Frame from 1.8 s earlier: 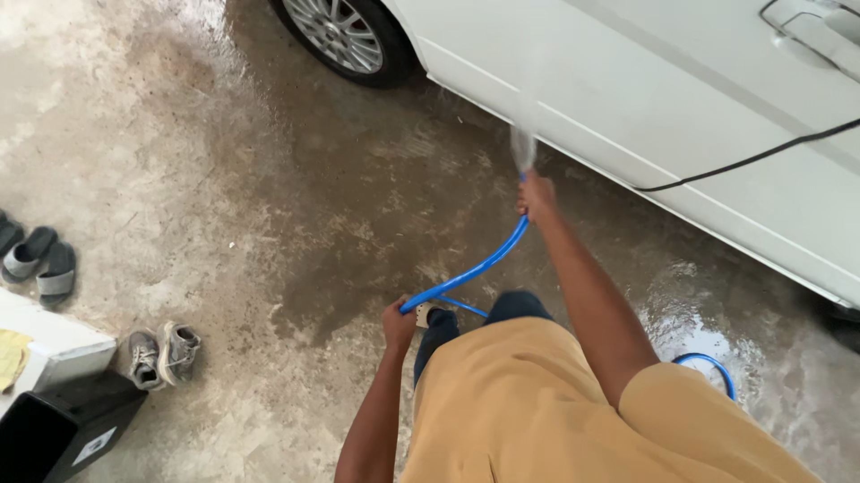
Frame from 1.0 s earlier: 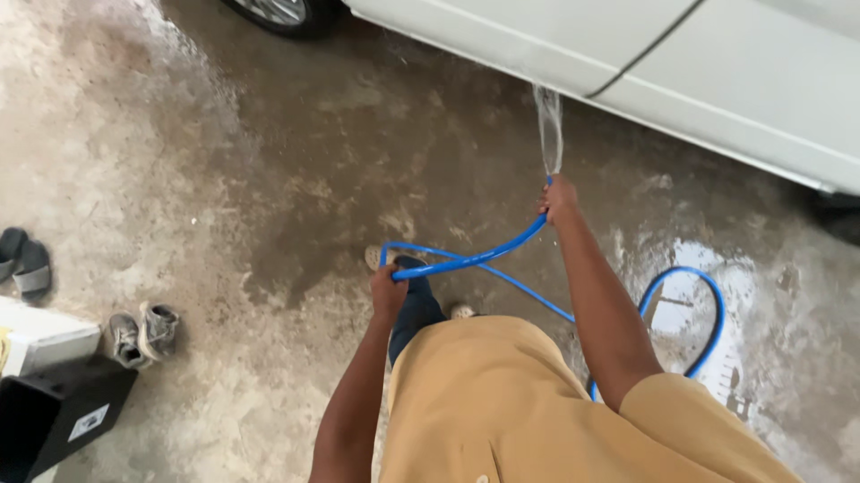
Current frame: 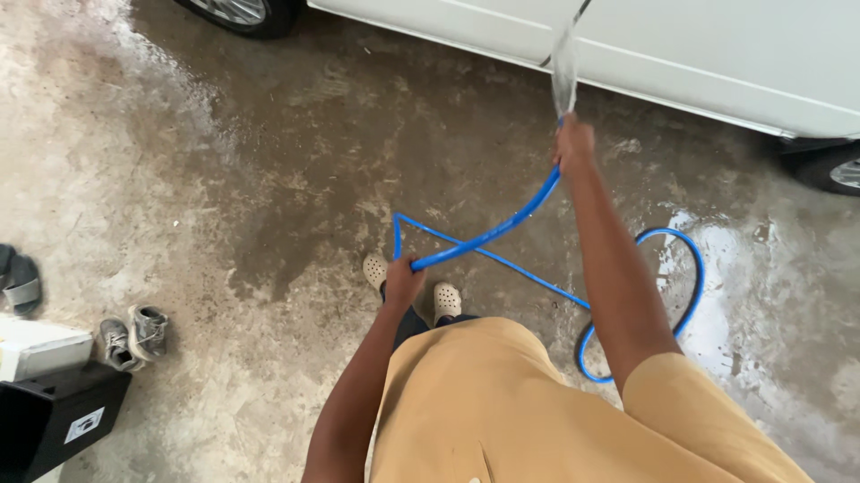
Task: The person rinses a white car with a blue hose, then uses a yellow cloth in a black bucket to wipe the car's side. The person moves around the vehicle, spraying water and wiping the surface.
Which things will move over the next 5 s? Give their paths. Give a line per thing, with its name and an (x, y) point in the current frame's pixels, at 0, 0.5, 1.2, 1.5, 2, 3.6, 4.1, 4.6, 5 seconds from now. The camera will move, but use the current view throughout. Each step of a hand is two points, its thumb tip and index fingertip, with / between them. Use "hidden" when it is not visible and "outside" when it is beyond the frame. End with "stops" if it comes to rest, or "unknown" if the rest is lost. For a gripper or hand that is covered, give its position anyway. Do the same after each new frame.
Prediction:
blue hose: (494, 233) (484, 255) (565, 346) (597, 419) (673, 476) outside outside outside outside
left hand: (421, 264)/(420, 262) (414, 287)/(411, 288) (470, 313)/(461, 310) (526, 373)/(519, 362) (610, 448)/(598, 433) outside outside outside outside
right hand: (568, 108)/(560, 130) (549, 150)/(544, 167) (683, 364)/(667, 353) (704, 452)/(697, 438) outside unknown

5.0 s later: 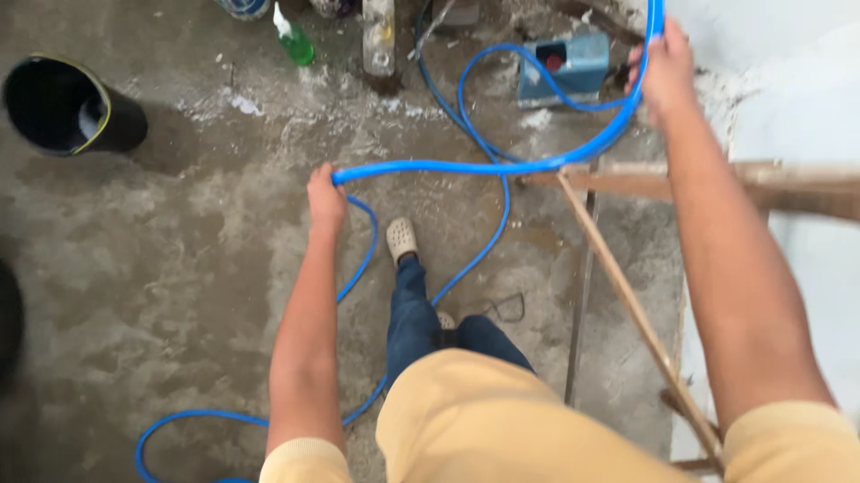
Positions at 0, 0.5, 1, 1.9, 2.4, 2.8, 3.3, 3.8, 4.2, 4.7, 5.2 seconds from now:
blue hose: (504, 169) (480, 143) (470, 129) (556, 65) (592, 45) (310, 349) stops
left hand: (337, 184)/(335, 171) (360, 149)/(362, 145) (395, 125)/(394, 117) (569, 77)/(572, 71) (643, 80)/(651, 65) (631, 96)/(638, 80) (572, 106)/(571, 91) (440, 149)/(428, 136) (333, 155)/(316, 145) (225, 229)/(203, 220) (179, 263)/(158, 258)
right hand: (656, 39)/(656, 22) (578, 60)/(578, 43) (540, 92)/(541, 81) (627, 101)/(633, 93) (684, 88)/(674, 95) (695, 81)/(677, 74) (646, 98)/(645, 97) (488, 105)/(486, 106) (469, 95)/(468, 91) (296, 89)/(293, 78) (180, 90)/(182, 79)

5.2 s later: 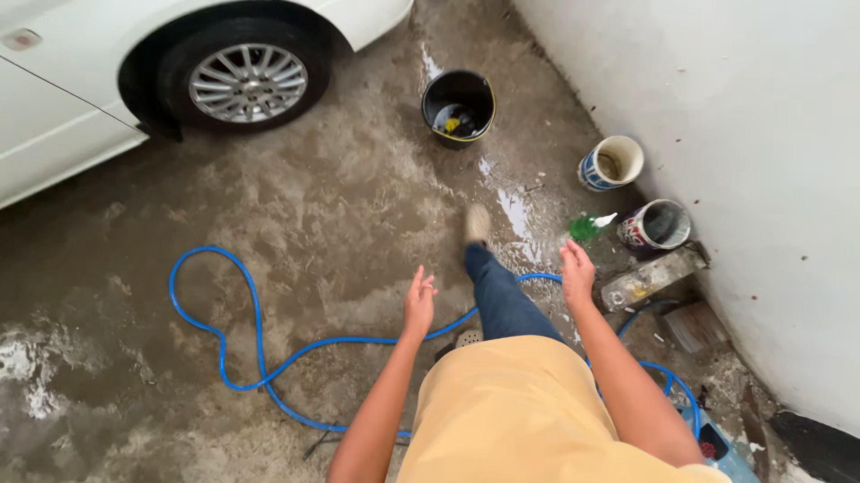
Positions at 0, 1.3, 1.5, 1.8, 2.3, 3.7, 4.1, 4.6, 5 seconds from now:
black bucket with yellow handle: (458, 109) (465, 116) (463, 108) (445, 101) (376, 110) (10, 294) outside outside outside
yellow cloth: (451, 123) (451, 123) (451, 123) (451, 123) (451, 123) (182, 281) (157, 282) (106, 314) (17, 355)
left hand: (428, 283)/(421, 263) (450, 183)/(444, 179) (439, 210)/(435, 210) (416, 213)/(414, 216) (371, 160)/(375, 172) (67, 342)/(70, 339) (5, 356)/(9, 353) outside outside
right hand: (562, 245)/(565, 236) (478, 156)/(481, 164) (473, 153)/(478, 156) (464, 141)/(467, 144) (424, 143)/(428, 141) (41, 307)/(20, 296) (38, 334)/(31, 335) outside outside

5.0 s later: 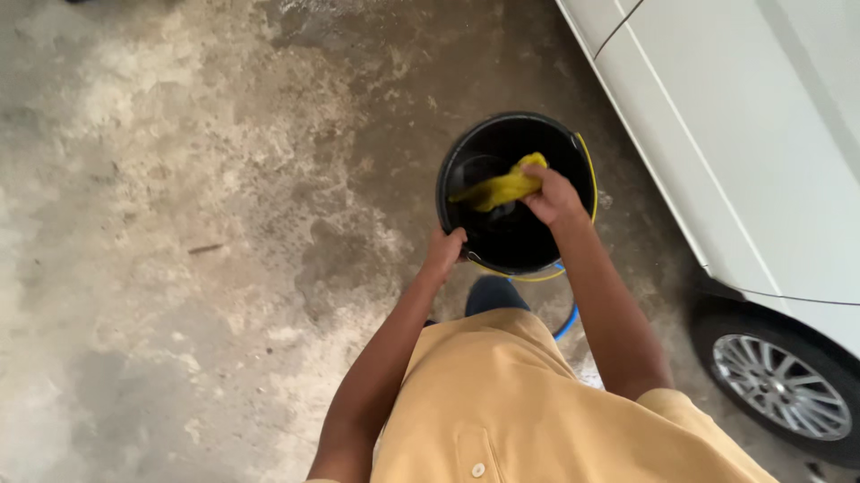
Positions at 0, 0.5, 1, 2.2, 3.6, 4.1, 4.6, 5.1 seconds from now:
black bucket with yellow handle: (516, 192) (458, 99) (428, 20) outside outside outside outside outside
yellow cloth: (505, 185) (450, 98) (421, 66) outside outside outside outside outside
left hand: (462, 233)/(462, 225) (407, 148)/(410, 144) (376, 55)/(379, 54) outside outside outside outside outside
right hand: (526, 167)/(521, 164) (463, 75)/(453, 73) (419, 60)/(430, 60) outside outside outside outside outside

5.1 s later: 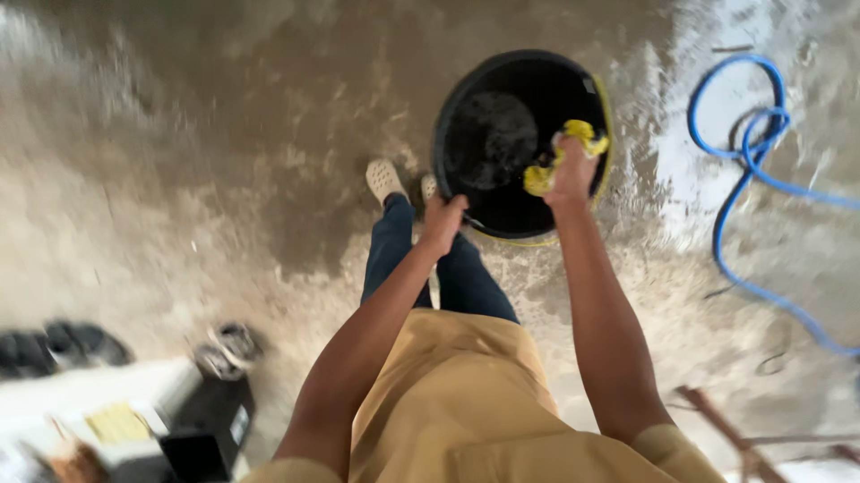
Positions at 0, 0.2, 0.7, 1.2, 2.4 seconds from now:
black bucket with yellow handle: (521, 144) (524, 135) (494, 75) (500, 77) (589, 19)
yellow cloth: (562, 158) (538, 133) (499, 65) (500, 71) (614, 16)
left hand: (463, 201)/(460, 191) (466, 193)/(456, 168) (490, 159)/(488, 158) (527, 164)/(504, 156) (627, 88)/(600, 89)
right hand: (563, 137)/(565, 135) (538, 110)/(539, 107) (500, 41)/(481, 43) (480, 54)/(468, 73) outside

